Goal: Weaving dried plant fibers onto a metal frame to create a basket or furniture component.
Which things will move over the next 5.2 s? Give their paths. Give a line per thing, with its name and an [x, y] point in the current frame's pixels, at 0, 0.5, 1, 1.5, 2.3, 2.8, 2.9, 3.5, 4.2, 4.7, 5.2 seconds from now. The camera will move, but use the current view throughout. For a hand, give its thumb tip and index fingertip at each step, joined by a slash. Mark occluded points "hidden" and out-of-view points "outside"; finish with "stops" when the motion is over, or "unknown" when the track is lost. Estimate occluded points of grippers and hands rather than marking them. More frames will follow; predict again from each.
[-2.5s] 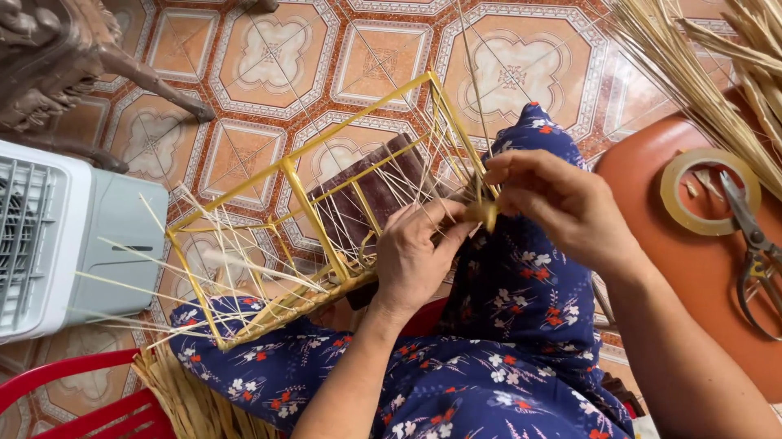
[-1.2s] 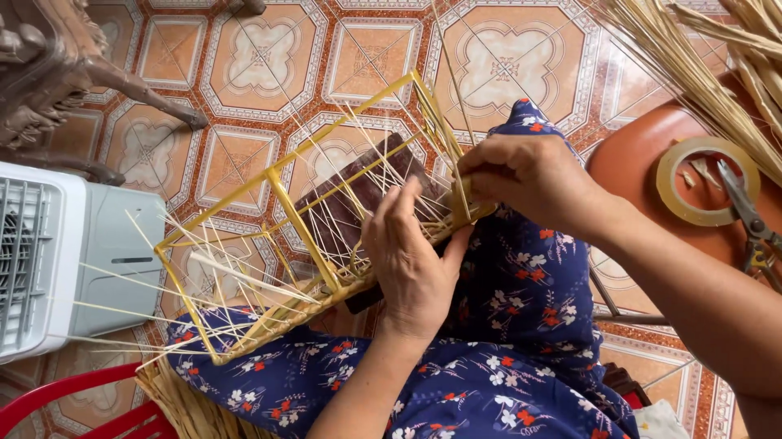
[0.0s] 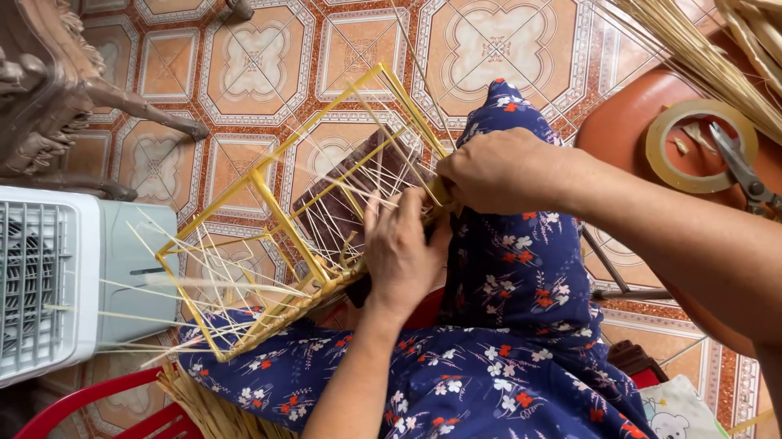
yellow metal basket frame with woven base: [312, 229] [308, 228] [313, 229] [301, 237] [295, 236] [300, 235] [298, 234] [303, 235] [292, 235] [299, 231] [300, 233]
short dried fiber strand: [440, 189] [445, 188] [480, 224] [424, 155] [438, 192] [432, 193] [438, 181] [481, 192] [438, 172] [446, 173] [446, 173]
left hand: [448, 214]/[426, 203] [436, 197]/[435, 200] [445, 219]/[448, 195] [449, 197]/[437, 203] [458, 213]/[422, 181] [441, 207]/[425, 200] [440, 207]/[428, 203] [440, 197]/[442, 193] [441, 200]/[435, 187] [436, 191]/[441, 177] [431, 185]/[433, 173]
right hand: [449, 185]/[462, 180] [462, 216]/[468, 202] [512, 254]/[512, 240] [458, 169]/[425, 158] [447, 188]/[441, 175] [437, 199]/[459, 183] [455, 200]/[450, 169] [508, 190]/[515, 184] [446, 152]/[434, 142] [460, 168]/[431, 142] [462, 172]/[453, 149]

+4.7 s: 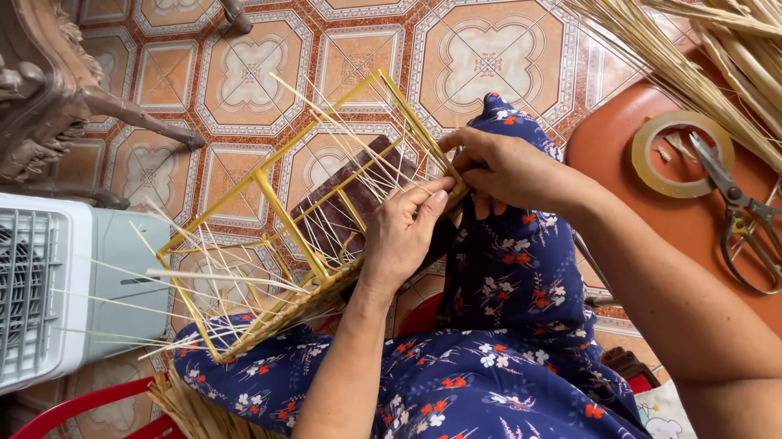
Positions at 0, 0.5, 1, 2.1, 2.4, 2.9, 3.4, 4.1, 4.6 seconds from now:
yellow metal basket frame with woven base: [313, 229] [317, 224] [335, 225] [371, 233] [371, 230] [381, 218] [384, 210] [422, 266] [389, 240]
long dried fiber strand: hidden hidden hidden hidden hidden hidden hidden [298, 384] [292, 305]
left hand: [444, 193]/[449, 182] [440, 188]/[441, 177] [408, 258]/[372, 227] [266, 363]/[255, 360] [286, 346]/[260, 334] [292, 338]/[273, 322] [226, 370]/[196, 367] [287, 423]/[271, 399] outside
right hand: [466, 174]/[439, 150] [469, 177]/[460, 156] [460, 194]/[452, 175] [465, 198]/[454, 183] [464, 189]/[448, 176] [426, 250]/[418, 232] [332, 311]/[308, 295] [403, 356]/[386, 314] [406, 358]/[397, 356]

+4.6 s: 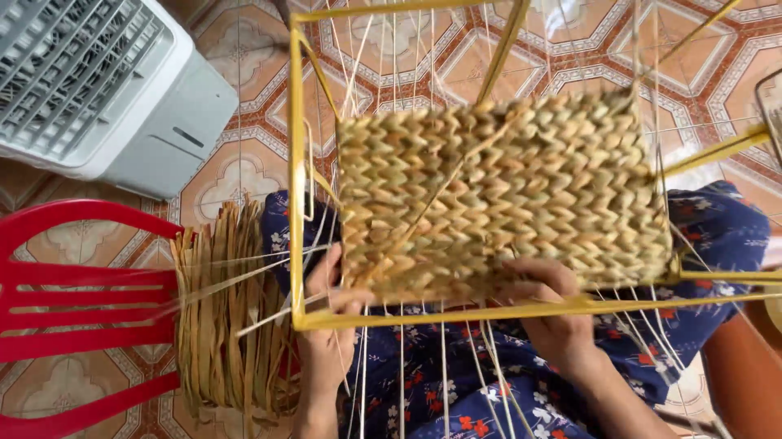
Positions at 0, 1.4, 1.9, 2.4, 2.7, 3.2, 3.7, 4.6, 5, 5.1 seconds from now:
yellow metal basket frame with woven base: [501, 195] [469, 173] [486, 166] [494, 169] stops
metal scissors: hidden outside [702, 339] [562, 306] [480, 286] [461, 271] [457, 271] [451, 275] stops
long dried fiber strand: [446, 183] [460, 169] [465, 161] [463, 161] [461, 162] [466, 170] [467, 169] [266, 163] hidden hidden
left hand: [361, 306]/[367, 306] [404, 256]/[400, 237] [407, 254]/[404, 241] [425, 184]/[428, 183] [443, 212]/[433, 198] [434, 213]/[431, 205] [432, 223]/[425, 226] [245, 183]/[241, 178] [221, 252]/[234, 243] [251, 239]/[262, 231]
right hand: [508, 293]/[512, 285] outside unknown

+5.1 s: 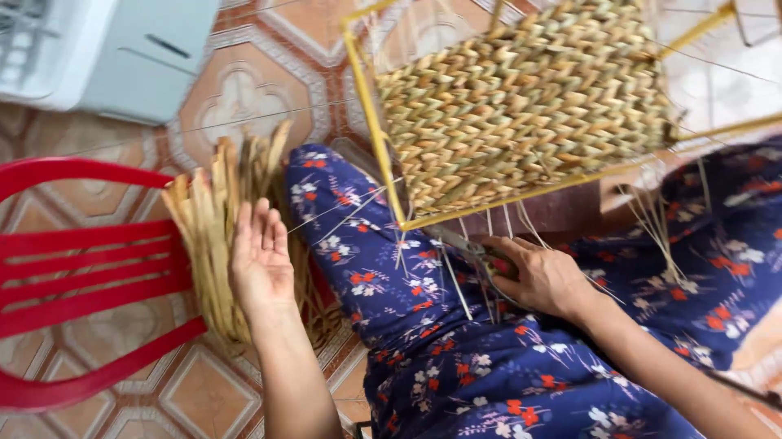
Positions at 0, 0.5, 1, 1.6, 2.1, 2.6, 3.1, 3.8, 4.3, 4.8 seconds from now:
metal scissors: [479, 255] [559, 243] [528, 229] [499, 223] [552, 242] [543, 231] [544, 229] [618, 225] [610, 230] [618, 233]
left hand: [243, 219]/[255, 207] [482, 169]/[479, 158] [476, 187]/[471, 174] [483, 181]/[480, 170] [511, 191]/[507, 176] [498, 192]/[502, 183] [511, 168]/[511, 156] [551, 164]/[551, 159] [586, 154]/[579, 147] [584, 167]/[584, 157]
right hand: [498, 276]/[495, 234] [564, 271]/[562, 226] [542, 258]/[537, 218] [519, 250]/[508, 210] [557, 281]/[564, 234] [547, 266]/[553, 222] [545, 267]/[551, 222] [609, 265]/[634, 224] [602, 263]/[622, 226] [594, 266]/[632, 230]

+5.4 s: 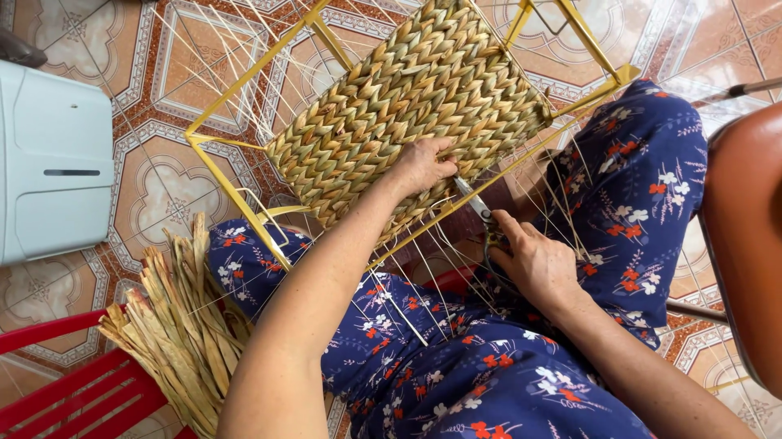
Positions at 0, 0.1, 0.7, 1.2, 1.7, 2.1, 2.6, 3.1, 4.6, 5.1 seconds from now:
metal scissors: [486, 215] [488, 220] [465, 200] [462, 206] [466, 206] [462, 204] [465, 198] [454, 197] [530, 155] [523, 156]
left hand: [455, 163]/[454, 159] [449, 155]/[447, 152] [416, 191]/[412, 181] [417, 183]/[412, 175] [411, 215]/[406, 206] [418, 203]/[412, 193] [390, 159]/[387, 155] [406, 186]/[401, 182] [477, 133]/[467, 121] [476, 119]/[469, 120]
right hand: [491, 252]/[498, 212] [491, 254]/[497, 214] [492, 243]/[484, 197] [486, 237]/[471, 195] [504, 234]/[481, 197] [496, 231]/[463, 190] [490, 228]/[466, 191] [478, 228]/[457, 182] [528, 205]/[549, 154] [521, 197]/[537, 148]

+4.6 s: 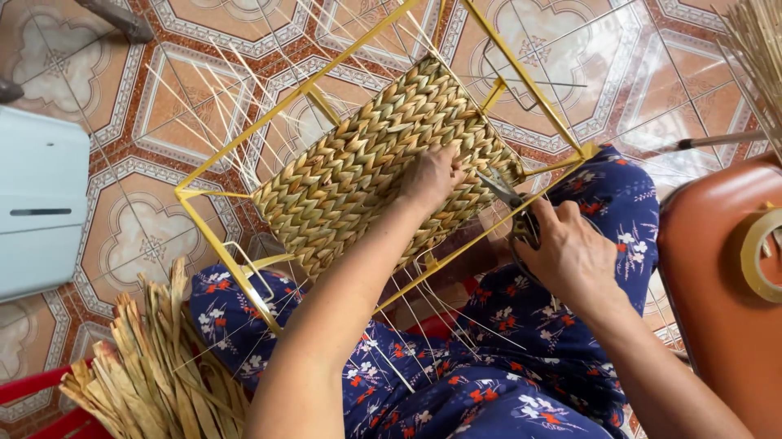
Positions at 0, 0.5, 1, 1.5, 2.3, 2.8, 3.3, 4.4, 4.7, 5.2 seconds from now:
yellow metal basket frame with woven base: [386, 173] [386, 173] [386, 173] [386, 173] [387, 188] [372, 191] [379, 193] [388, 190] stops
metal scissors: [514, 201] [508, 201] [498, 201] [495, 200] [457, 186] [445, 148] [438, 141] [429, 144] [450, 157] [433, 165]
left hand: [464, 175]/[454, 164] [463, 163]/[457, 163] [465, 159]/[458, 162] [434, 126]/[429, 131] [275, 302]/[238, 266] [287, 238]/[258, 203] [394, 112]/[386, 97] [395, 100]/[392, 107] [379, 108]/[378, 109] [386, 139]/[378, 137]
right hand: [514, 248]/[532, 201] [507, 240]/[521, 194] [500, 238]/[513, 197] [502, 241]/[507, 202] [468, 219]/[471, 179] [446, 188]/[460, 145] [439, 182]/[451, 139] [437, 177]/[442, 144] [451, 193]/[456, 156] [442, 203]/[445, 160]

